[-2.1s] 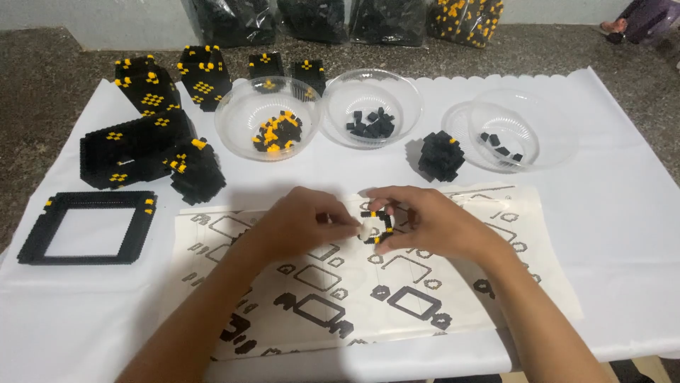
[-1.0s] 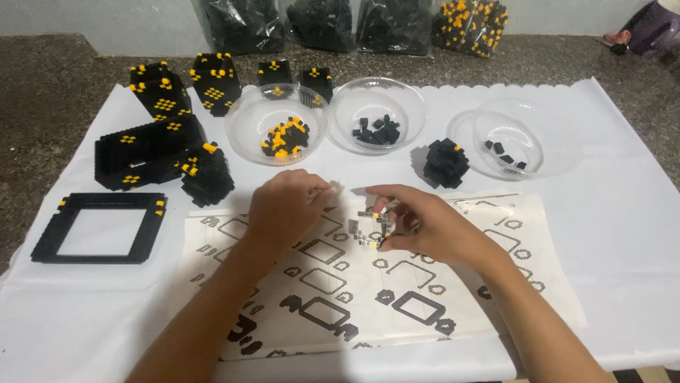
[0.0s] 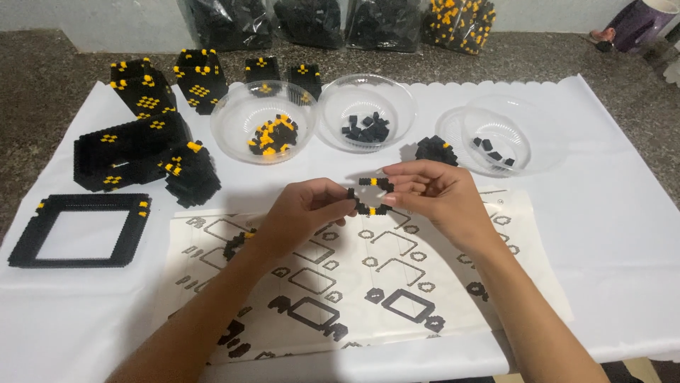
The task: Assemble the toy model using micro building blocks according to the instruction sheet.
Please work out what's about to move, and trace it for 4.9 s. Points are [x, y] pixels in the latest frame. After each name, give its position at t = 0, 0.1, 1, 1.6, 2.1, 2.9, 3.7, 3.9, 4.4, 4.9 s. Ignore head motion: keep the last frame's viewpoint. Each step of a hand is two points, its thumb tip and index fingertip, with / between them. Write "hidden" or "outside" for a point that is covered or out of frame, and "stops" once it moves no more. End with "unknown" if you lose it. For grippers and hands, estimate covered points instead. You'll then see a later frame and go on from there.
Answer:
black and yellow brick ring: [371, 197] [371, 196] [366, 197] [229, 122] [231, 129] [296, 140] [359, 190] [366, 195] stops
left hand: [351, 206]/[356, 202] [351, 204]/[356, 203] [352, 204]/[357, 198] [217, 131]/[225, 133] [217, 133]/[229, 143] [280, 142]/[287, 148] [346, 190]/[345, 177] [351, 195]/[349, 181] [350, 197]/[350, 177] [345, 191]/[346, 177]
right hand: [387, 206]/[385, 171] [385, 206]/[385, 173] [379, 204]/[377, 175] [369, 188]/[364, 173] [275, 104]/[270, 103] [308, 108]/[308, 107] [384, 161]/[383, 151] [373, 170]/[367, 166] [360, 191]/[355, 179] [365, 190]/[363, 173]

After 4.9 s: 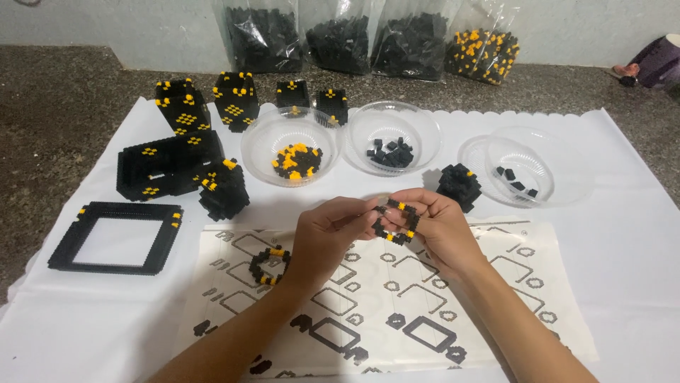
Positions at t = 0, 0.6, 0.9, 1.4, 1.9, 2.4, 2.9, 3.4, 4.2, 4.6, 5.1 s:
black and yellow brick ring: [396, 221] [397, 224] [397, 224] [397, 226] [394, 227] [396, 230] [391, 247] [394, 251] stops
small white toy hammer: hidden hidden hidden hidden hidden hidden [359, 220] [345, 216] [388, 231] stops
left hand: [374, 216]/[375, 202] [373, 216]/[376, 203] [376, 216]/[376, 203] [375, 219]/[376, 207] [374, 225]/[374, 213] [376, 223]/[378, 212] [373, 236]/[373, 224] [336, 228]/[341, 210] [372, 234]/[375, 230] stops
right hand: [392, 215]/[389, 198] [389, 215]/[391, 192] [388, 216]/[391, 193] [387, 218]/[387, 195] [387, 224]/[385, 199] [406, 196]/[393, 195] [400, 235]/[394, 229] [400, 241]/[394, 232] stops

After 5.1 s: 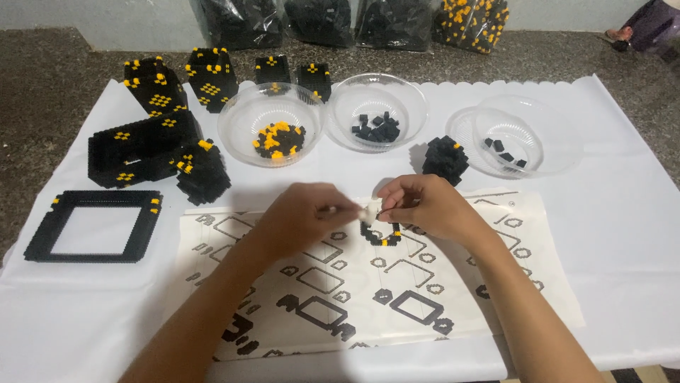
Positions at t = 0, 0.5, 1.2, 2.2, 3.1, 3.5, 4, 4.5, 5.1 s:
small white toy hammer: [372, 210] [371, 206] [380, 223] [392, 209] [374, 198] [375, 195] [395, 217] [387, 222] [381, 232]
left hand: [354, 211]/[358, 208] [356, 206]/[360, 206] [361, 226]/[365, 222] [369, 220]/[371, 214] [355, 203]/[353, 209] [357, 198]/[352, 205] [370, 225]/[373, 225] [366, 226]/[363, 231] [363, 234]/[355, 241]
right hand: [382, 220]/[378, 208] [383, 220]/[379, 208] [386, 218]/[379, 205] [392, 254]/[377, 199] stops

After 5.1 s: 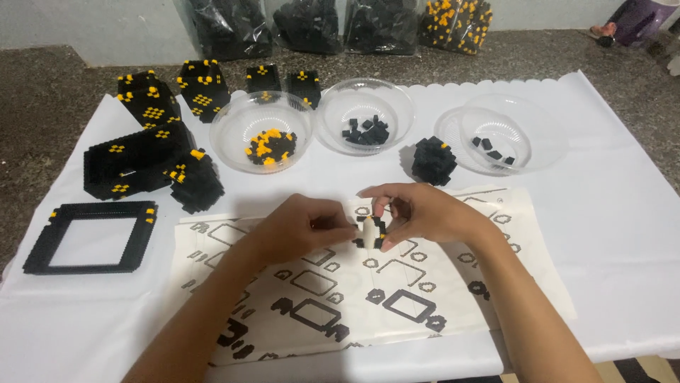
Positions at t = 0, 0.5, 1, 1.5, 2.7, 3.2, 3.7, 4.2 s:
small white toy hammer: [369, 232] [366, 238] [358, 206] [362, 209] [349, 192] stops
left hand: [351, 235]/[344, 242] [347, 243]/[343, 247] [343, 209]/[339, 219] [344, 212]/[340, 220] [326, 201]/[331, 195] [346, 218]/[351, 201] [350, 224]/[354, 210] [351, 224]/[356, 211]
right hand: [381, 256]/[365, 201] [378, 252]/[364, 205] [381, 253]/[364, 202] [379, 254]/[363, 201] [379, 248]/[364, 199] [374, 240]/[355, 192] [370, 246]/[359, 206] [373, 247]/[360, 207]

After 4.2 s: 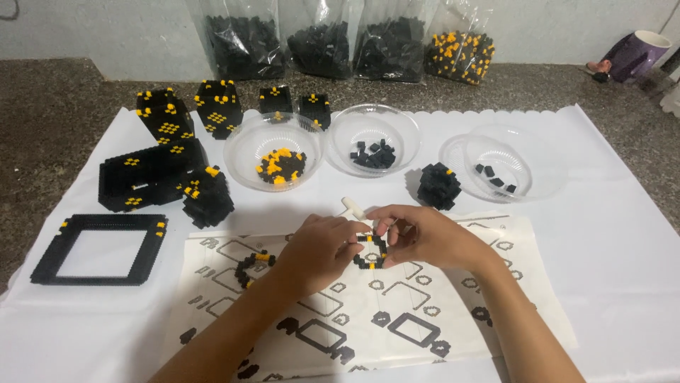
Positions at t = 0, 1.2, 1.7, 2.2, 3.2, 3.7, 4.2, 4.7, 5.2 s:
small black brick: hidden hidden hidden [382, 214] [372, 238] [371, 242] [369, 233] [395, 205] [431, 171]
small black brick: hidden hidden hidden [380, 217] [369, 240] [369, 244] [363, 236] [351, 215] [368, 147]
left hand: [359, 244]/[364, 231] [361, 237]/[368, 232] [359, 224]/[363, 205] [368, 233]/[364, 205] [370, 241]/[375, 218] [367, 247]/[369, 227] [368, 246]/[363, 224] [360, 220]/[357, 207] [392, 142]/[389, 122]
right hand: [381, 268]/[368, 228] [376, 138]/[371, 140] [379, 160]/[370, 151] [390, 214]/[383, 202] [373, 241]/[364, 215] [373, 243]/[362, 221] [376, 246]/[364, 224] [405, 202]/[395, 188] [434, 180]/[432, 167]

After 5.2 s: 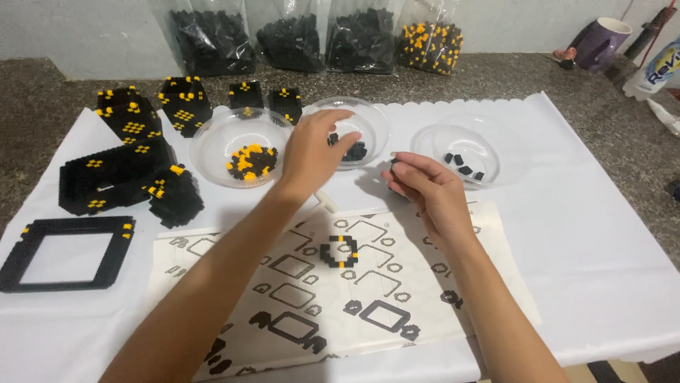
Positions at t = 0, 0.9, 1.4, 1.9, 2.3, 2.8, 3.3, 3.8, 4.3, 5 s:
black and yellow brick ring: [340, 251] [340, 251] [340, 245] [348, 217] stops
small black brick: [394, 161] [347, 208] [325, 187] [335, 196] [341, 201] stops
left hand: [356, 133]/[352, 113] [344, 210]/[343, 192] [316, 185]/[325, 181] [327, 195]/[337, 188] [333, 200]/[338, 196] [333, 195]/[338, 192] stops
right hand: [397, 169]/[396, 157] [350, 216]/[351, 188] [341, 241]/[336, 226] [355, 215]/[349, 195] [356, 215]/[352, 191] [351, 211]/[353, 188] stops

